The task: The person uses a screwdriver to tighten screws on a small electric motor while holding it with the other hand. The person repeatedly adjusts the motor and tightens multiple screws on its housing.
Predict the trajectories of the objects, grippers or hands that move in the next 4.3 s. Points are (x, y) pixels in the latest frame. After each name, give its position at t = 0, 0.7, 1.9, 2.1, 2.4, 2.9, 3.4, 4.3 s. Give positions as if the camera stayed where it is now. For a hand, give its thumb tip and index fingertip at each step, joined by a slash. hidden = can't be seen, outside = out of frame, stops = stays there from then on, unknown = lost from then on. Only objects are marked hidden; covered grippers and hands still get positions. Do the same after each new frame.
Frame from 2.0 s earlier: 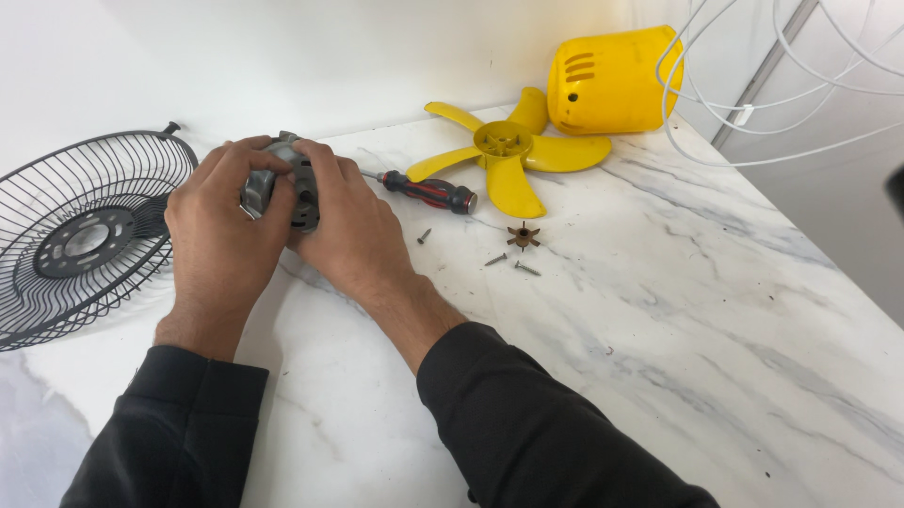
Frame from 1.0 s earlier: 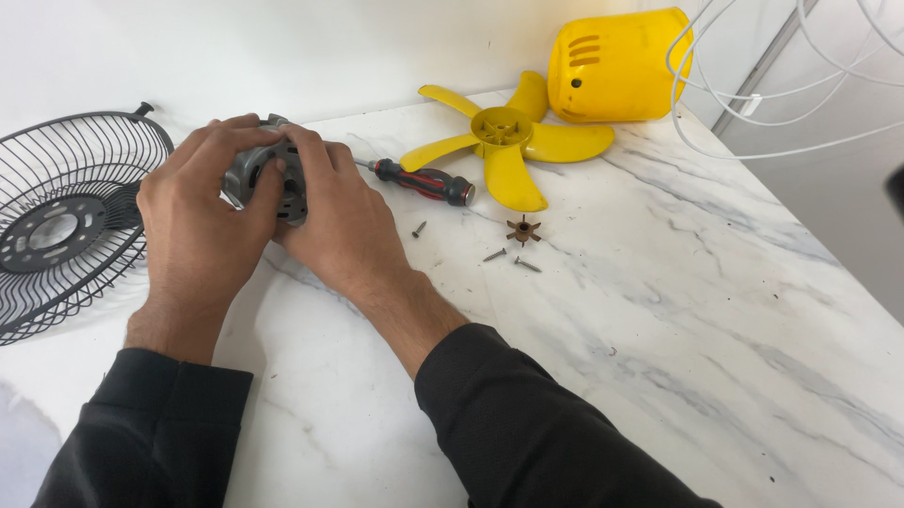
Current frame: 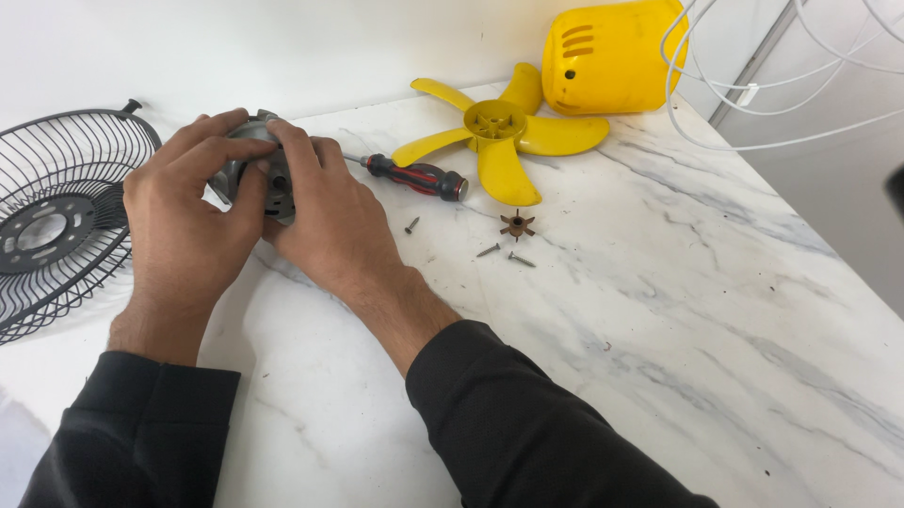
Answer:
left hand: (254, 165)/(258, 157) (242, 166)/(255, 146) (251, 162)/(217, 129) (260, 175)/(212, 119) (277, 170)/(228, 126) (284, 184)/(230, 134) (287, 184)/(234, 133) (291, 190)/(246, 142)
right hand: (261, 223)/(281, 126) (262, 225)/(279, 127) (272, 189)/(284, 135) (277, 179)/(286, 148) (290, 164)/(293, 151) (285, 160)/(287, 162) (291, 158)/(293, 147) (296, 152)/(303, 139)

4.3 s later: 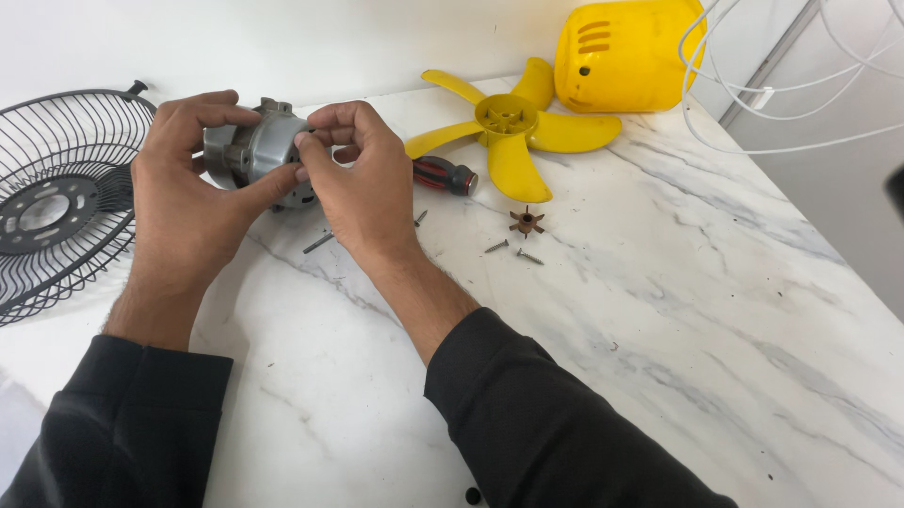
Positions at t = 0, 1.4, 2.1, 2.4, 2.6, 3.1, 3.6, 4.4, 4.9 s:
left hand: (298, 179)/(254, 128) (300, 179)/(260, 127) (301, 181)/(262, 128) (301, 178)/(261, 128) (300, 177)/(262, 130) (299, 177)/(260, 130) (302, 180)/(240, 107) (296, 176)/(242, 109) (298, 186)/(251, 114)

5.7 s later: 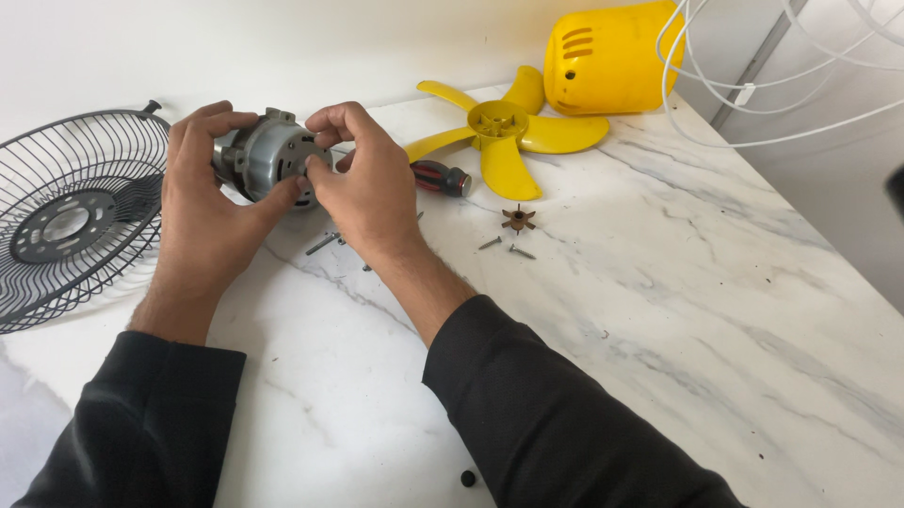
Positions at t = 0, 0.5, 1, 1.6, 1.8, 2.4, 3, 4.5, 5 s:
red and black screwdriver: (420, 172) (420, 172) (375, 160) (374, 163) (372, 161) (364, 94) (369, 96) (384, 112) (383, 112)
left hand: (296, 190)/(247, 122) (275, 174)/(253, 133) (281, 159)/(258, 146) (269, 154)/(272, 139) (261, 153)/(265, 145) (269, 159)/(255, 132) stops
right hand: (310, 158)/(311, 127) (375, 171)/(370, 145) (394, 187)/(389, 158) (381, 189)/(389, 160) (379, 185)/(371, 154) (384, 113)/(401, 71) (413, 83)/(407, 87) (421, 86)/(426, 94) (425, 88)/(427, 91)

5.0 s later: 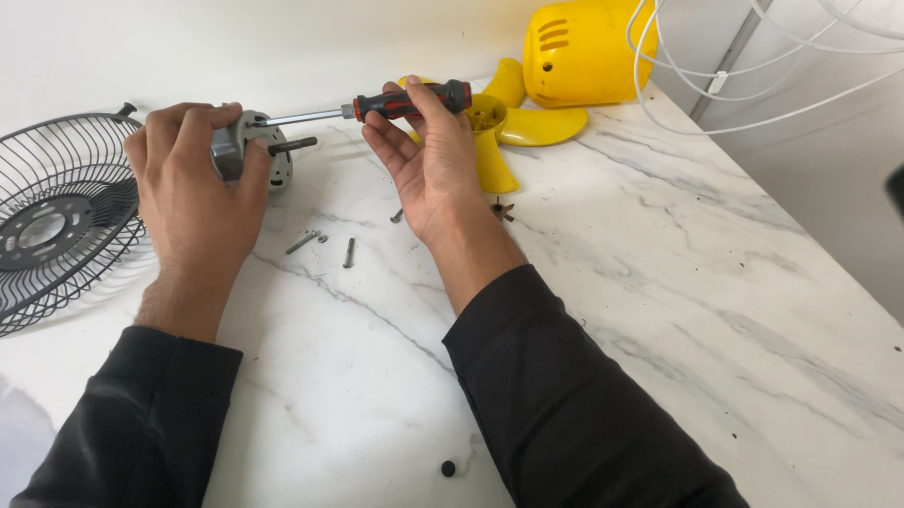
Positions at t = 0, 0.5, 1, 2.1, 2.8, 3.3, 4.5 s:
red and black screwdriver: (369, 107) (371, 112) (375, 107) (387, 112) stops
left hand: (257, 149)/(234, 130) (259, 153)/(240, 134) (261, 152)/(244, 134) (253, 143)/(262, 143) (255, 140)/(267, 133) (246, 131)/(257, 131) (246, 142)/(265, 150)
right hand: (411, 82)/(414, 86) (414, 82)/(414, 86) (417, 74)/(411, 80) (441, 78)/(418, 85) (448, 78)/(412, 88) (454, 78)/(424, 90) (429, 83)/(422, 90)

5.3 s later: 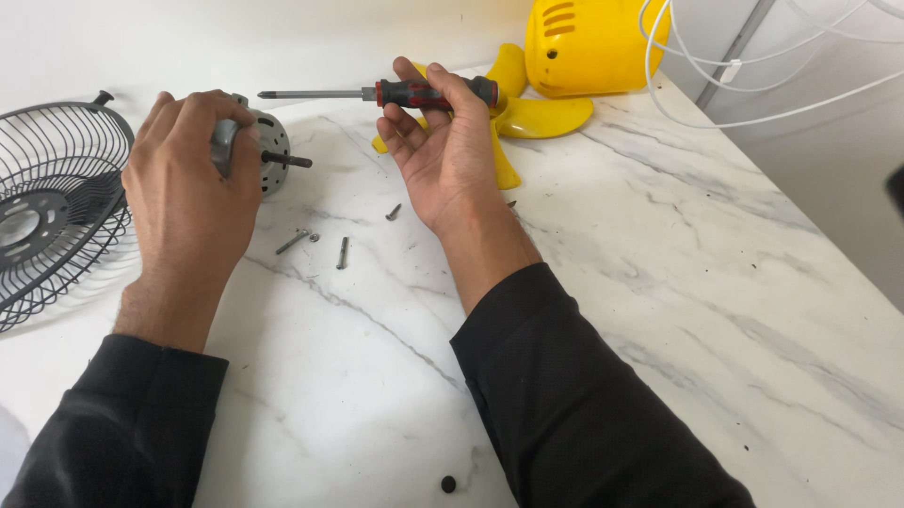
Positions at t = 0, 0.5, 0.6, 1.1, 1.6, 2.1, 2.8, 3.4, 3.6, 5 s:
red and black screwdriver: (388, 93) (388, 97) (389, 96) (388, 102) (382, 104) (387, 105) (395, 108) (378, 101) (378, 105) (378, 109)
left hand: (240, 133)/(241, 133) (240, 131)/(248, 132) (245, 132)/(239, 124) (242, 141)/(247, 124) (254, 140)/(252, 117) (244, 140)/(254, 142) (251, 142)/(232, 104) (250, 150)/(224, 97) (246, 150)/(224, 96) (249, 149)/(253, 136)
right hand: (434, 66)/(420, 71) (421, 73)/(429, 66) (418, 81)/(434, 67) (419, 80)/(432, 70) (415, 78)/(424, 68) (421, 75)/(421, 68) (430, 71)/(426, 66) (418, 70)/(414, 64) (416, 68)/(412, 63) (436, 63)/(415, 73)

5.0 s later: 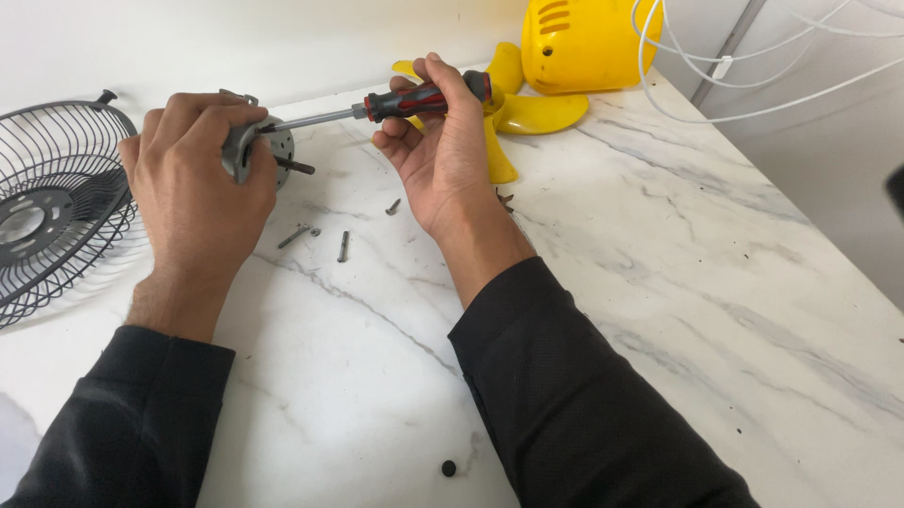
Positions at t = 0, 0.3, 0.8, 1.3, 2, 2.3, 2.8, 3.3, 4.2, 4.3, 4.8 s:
red and black screwdriver: (379, 107) (378, 107) (371, 107) (370, 97) (366, 83) (373, 90) (375, 105) (372, 96) (377, 95) (377, 96) (376, 111)
right hand: (435, 60)/(415, 71) (437, 55)/(413, 65) (423, 55)/(401, 79) (406, 56)/(414, 65) (427, 49)/(413, 63) (442, 53)/(418, 54) (433, 50)/(403, 58) (426, 51)/(393, 59) (422, 47)/(414, 60) (417, 54)/(420, 60) (415, 57)/(398, 73)

